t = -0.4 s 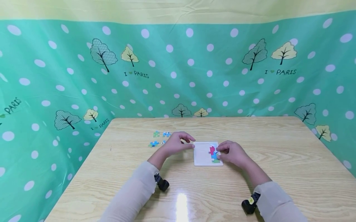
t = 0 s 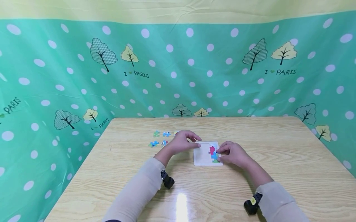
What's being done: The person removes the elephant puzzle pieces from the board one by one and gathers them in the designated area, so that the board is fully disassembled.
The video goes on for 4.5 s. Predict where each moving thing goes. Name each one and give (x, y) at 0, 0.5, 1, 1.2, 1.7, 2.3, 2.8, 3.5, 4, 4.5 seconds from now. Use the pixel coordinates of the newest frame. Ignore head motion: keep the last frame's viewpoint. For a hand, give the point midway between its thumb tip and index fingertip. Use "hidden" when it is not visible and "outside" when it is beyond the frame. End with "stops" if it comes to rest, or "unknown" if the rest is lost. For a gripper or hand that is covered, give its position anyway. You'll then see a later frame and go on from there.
left hand: (199, 144) (204, 143) (207, 147) (208, 149) (209, 151) (209, 151) (209, 151) (208, 147) stops

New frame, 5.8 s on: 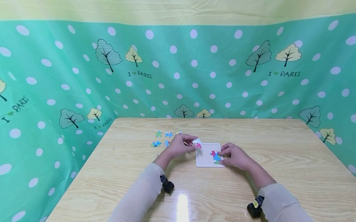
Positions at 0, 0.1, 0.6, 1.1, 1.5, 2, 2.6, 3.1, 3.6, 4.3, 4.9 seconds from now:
white and pink puzzle piece: (197, 144) (195, 143) (187, 144) (181, 149) (179, 156) stops
left hand: (196, 145) (194, 144) (185, 146) (179, 152) (177, 158) (175, 159) (175, 158) (179, 151) (190, 152) (207, 154) (213, 157)

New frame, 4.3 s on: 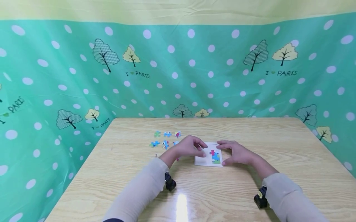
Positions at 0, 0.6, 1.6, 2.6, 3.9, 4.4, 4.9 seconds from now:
pink and blue puzzle piece: (214, 152) (214, 152) (214, 152) (214, 150) (201, 145) (190, 143) (178, 144)
left hand: (205, 153) (211, 157) (211, 156) (209, 151) (197, 146) (186, 144) (173, 145)

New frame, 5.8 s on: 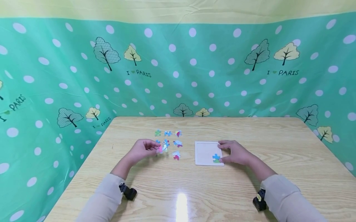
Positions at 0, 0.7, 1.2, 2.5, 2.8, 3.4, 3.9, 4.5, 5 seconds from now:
left hand: (156, 151) (159, 156) (160, 155) (182, 153) (189, 154) (200, 152) (208, 153) (217, 161) (217, 160)

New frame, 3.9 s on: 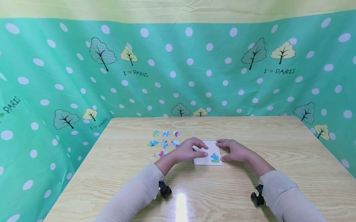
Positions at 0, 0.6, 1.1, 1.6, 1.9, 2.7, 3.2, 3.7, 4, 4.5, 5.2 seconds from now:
blue and green puzzle piece: (215, 158) (215, 158) (215, 158) (215, 158) (215, 157) (213, 155) (209, 155) (203, 152) (198, 149) (188, 147) (176, 145)
left hand: (206, 153) (215, 161) (215, 160) (214, 160) (214, 160) (212, 158) (208, 157) (201, 153) (196, 150) (186, 149) (173, 147)

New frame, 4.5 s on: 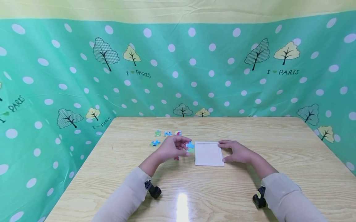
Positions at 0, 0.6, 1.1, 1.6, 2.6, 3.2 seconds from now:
blue and green puzzle piece: (190, 147) (178, 145) (166, 147) (158, 149) (153, 153) (153, 154)
left hand: (188, 149) (175, 147) (163, 149) (155, 151) (150, 156) (150, 156)

